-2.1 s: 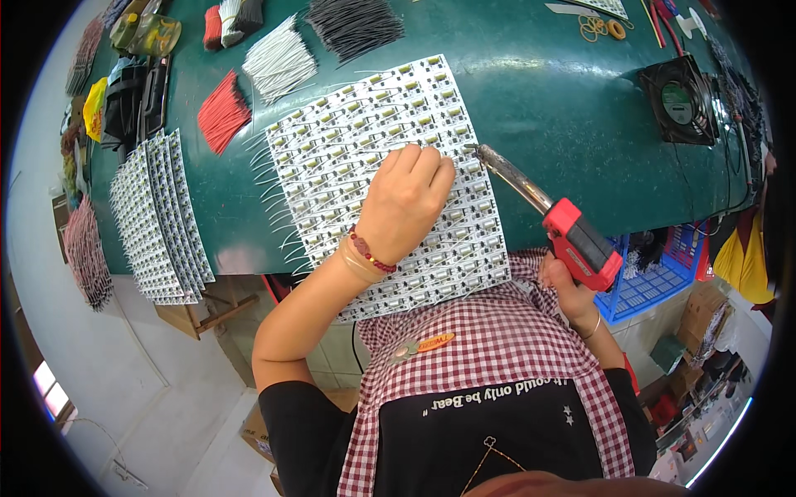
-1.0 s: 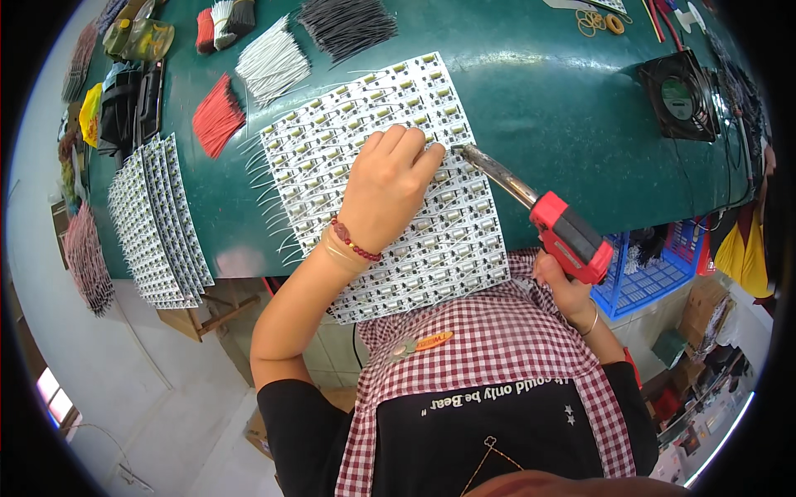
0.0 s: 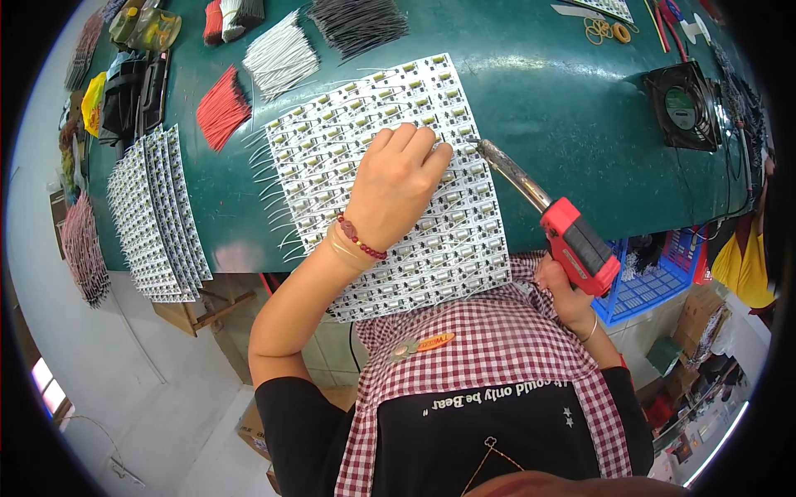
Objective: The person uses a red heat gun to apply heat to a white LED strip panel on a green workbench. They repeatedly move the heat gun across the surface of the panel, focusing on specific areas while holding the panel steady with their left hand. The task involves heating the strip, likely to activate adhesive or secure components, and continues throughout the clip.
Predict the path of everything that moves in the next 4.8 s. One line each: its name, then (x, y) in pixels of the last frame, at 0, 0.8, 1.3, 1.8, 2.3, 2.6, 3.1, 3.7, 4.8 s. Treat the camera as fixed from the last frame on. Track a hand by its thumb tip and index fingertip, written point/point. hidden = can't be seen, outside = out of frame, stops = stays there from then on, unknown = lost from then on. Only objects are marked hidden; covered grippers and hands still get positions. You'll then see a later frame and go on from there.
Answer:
red soldering gun: (568, 231) (567, 213) (556, 216) (563, 220) (569, 220) (580, 219) (568, 212) (560, 213) (570, 213)
left hand: (426, 164)/(445, 153) (426, 162)/(439, 147) (428, 162)/(445, 148) (432, 166)/(440, 153) (431, 166)/(443, 152) (430, 161)/(445, 148) (424, 147)/(440, 138) (423, 143)/(439, 138) unknown
right hand: (539, 271)/(537, 258) (546, 251)/(545, 222) (535, 253)/(537, 244) (533, 263)/(537, 250) (539, 260)/(541, 253) (553, 253)/(555, 220) (547, 247)/(546, 220) (542, 248)/(541, 250) (544, 251)/(542, 246)

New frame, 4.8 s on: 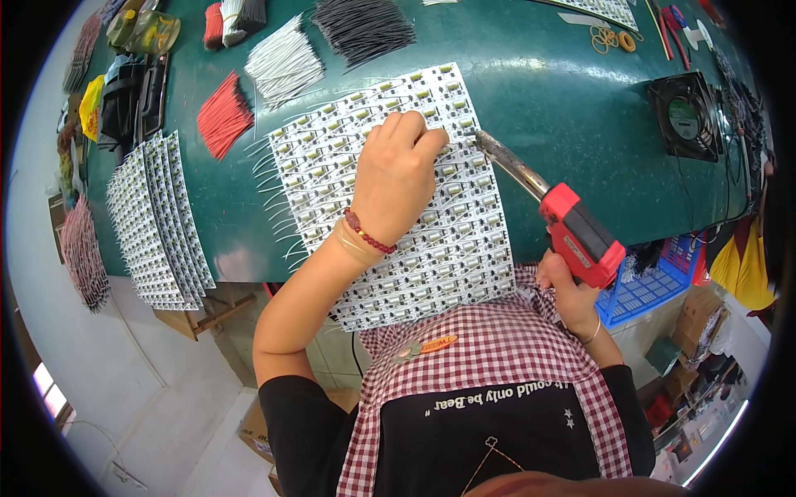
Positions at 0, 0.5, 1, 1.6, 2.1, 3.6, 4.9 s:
red soldering gun: (571, 220) (591, 213) (602, 192) (611, 215) hidden (643, 204) (573, 204)
small bunch of short white wires: hidden hidden hidden hidden hidden outside (525, 249)
right hand: (546, 257)/(544, 253) (566, 245)/(563, 214) (585, 222)/(569, 190) (589, 246)/(578, 211) unknown

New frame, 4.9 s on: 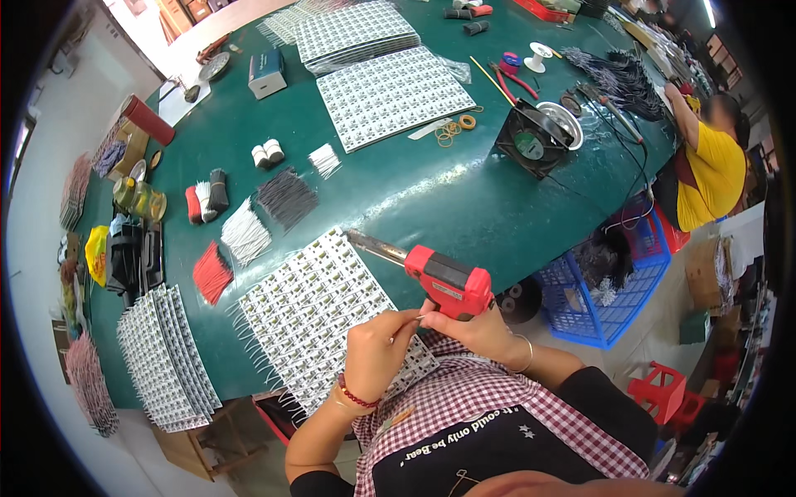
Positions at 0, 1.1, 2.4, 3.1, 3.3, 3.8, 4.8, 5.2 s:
red soldering gun: (435, 272) (401, 304) (408, 307) (416, 299) (438, 288) (432, 260) (383, 297) (451, 270)
small bunch of short white wires: (417, 318) (400, 332) (404, 337) (408, 331) (410, 334) hidden hidden hidden
left hand: (412, 323)/(415, 315) (398, 337)/(396, 335) (402, 342)/(400, 338) (406, 334)/(406, 333) (396, 335)/(395, 333) (330, 305)/(330, 302) (376, 339)/(378, 338) (366, 324)/(365, 319)
right hand: (424, 319)/(424, 310) (414, 340)/(406, 299) (411, 344)/(410, 304) (416, 334)/(419, 296) (420, 333)/(421, 302) (427, 297)/(423, 308) (390, 340)/(387, 290) (435, 313)/(429, 291)

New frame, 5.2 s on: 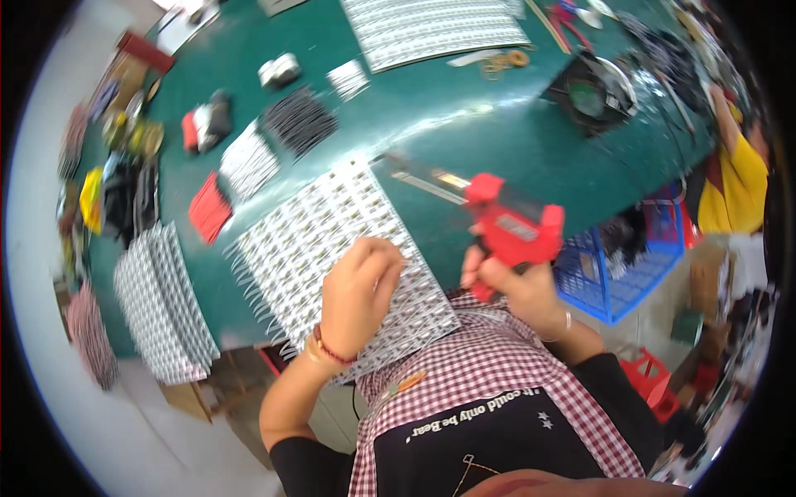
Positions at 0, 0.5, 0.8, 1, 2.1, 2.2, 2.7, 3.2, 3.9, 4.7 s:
red soldering gun: (500, 216) (490, 224) (481, 234) (480, 237) (494, 233) (500, 228) (496, 225) (479, 233) (479, 232) (483, 216)
left hand: (394, 265)/(394, 260) (359, 233)/(368, 218) (359, 238)/(365, 223) (358, 237)/(365, 222) (362, 234)/(368, 218) (362, 233)/(368, 217) (352, 231)/(361, 215) (353, 223)/(363, 210) (355, 224)/(362, 210) (362, 225)/(366, 212)
right hand: (478, 264)/(470, 235) (487, 260)/(486, 258) (476, 275)/(478, 256) (473, 278)/(477, 258) (481, 274)/(486, 259) (486, 270)/(490, 259) (484, 267)/(487, 261) (470, 272)/(473, 259) (471, 275)/(476, 259) (475, 252)/(480, 257)

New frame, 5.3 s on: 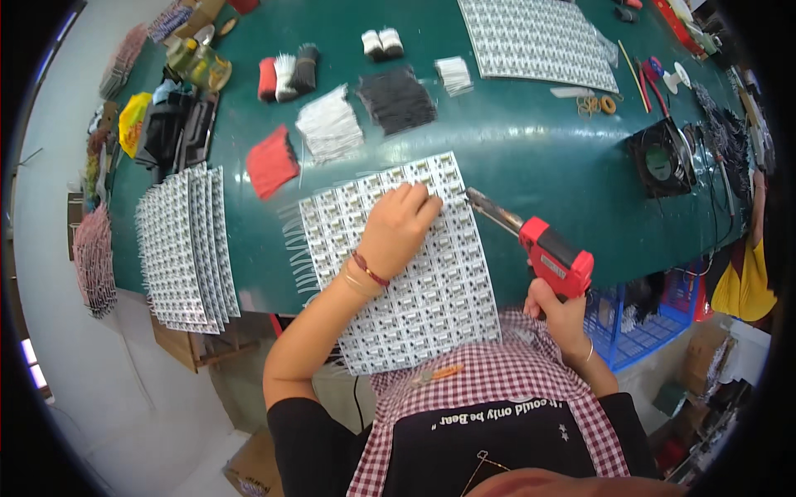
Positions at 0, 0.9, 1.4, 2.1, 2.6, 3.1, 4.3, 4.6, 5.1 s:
red soldering gun: (546, 248) (552, 248) (547, 239) (541, 240) (550, 237) (535, 235) (532, 239) (541, 237) (546, 223)
small bunch of short white wires: hidden (449, 197) (448, 195) (447, 192) (445, 189) (444, 186) (443, 186) (443, 185) (442, 179)
left hand: (427, 213)/(436, 205) (427, 213)/(439, 202) (429, 209)/(433, 200) (428, 211)/(440, 199) (425, 206)/(432, 197) (422, 199)/(435, 190) (420, 200)/(434, 190) (422, 199)/(435, 189) (419, 197)/(424, 189)
right hand: (530, 280)/(533, 283) (534, 282)/(536, 278) (533, 275)/(536, 270) (525, 279)/(531, 268) (538, 272)/(535, 251) (520, 271)/(525, 263) (517, 275)/(522, 271) (525, 272)/(526, 263) (533, 259)/(531, 240)

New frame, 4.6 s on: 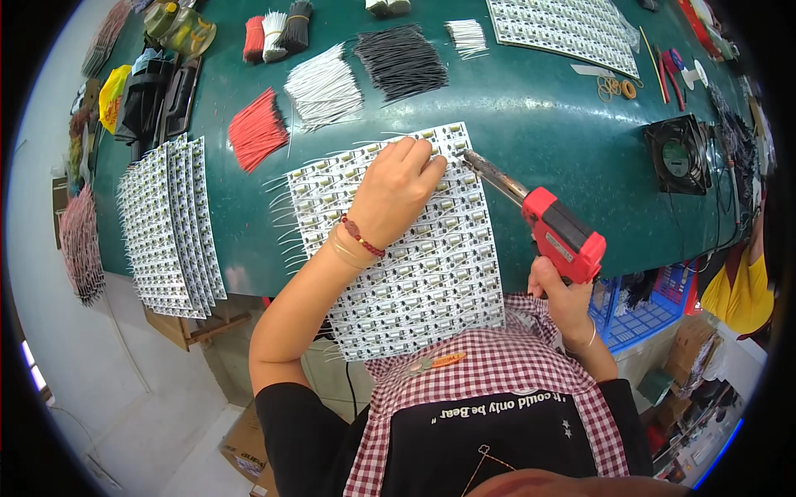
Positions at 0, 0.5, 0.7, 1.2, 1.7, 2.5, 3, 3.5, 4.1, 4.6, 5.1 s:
red soldering gun: (552, 222) (558, 208) (551, 203) (544, 202) (541, 203) (544, 200) (546, 195) (559, 193) (549, 194) stops
small bunch of short white wires: (448, 159) (446, 152) (445, 150) (446, 151) (447, 152) hidden hidden hidden (442, 143) stops
left hand: (423, 174)/(438, 164) (420, 173)/(426, 163) (423, 170)/(435, 161) (425, 172)/(433, 165) (426, 170)/(439, 159) (417, 172)/(432, 159) (401, 161)/(404, 160) (410, 154)/(409, 152) (421, 151)/(433, 146) stops
right hand: (534, 259)/(535, 249) (544, 246)/(541, 224) (534, 243)/(536, 235) (533, 241)/(532, 234) (527, 242)/(531, 242) (533, 240)/(532, 238) (538, 236)/(532, 236) (544, 233)/(541, 232) (536, 232)/(534, 228) (530, 235)/(530, 243) (529, 239)/(531, 244)

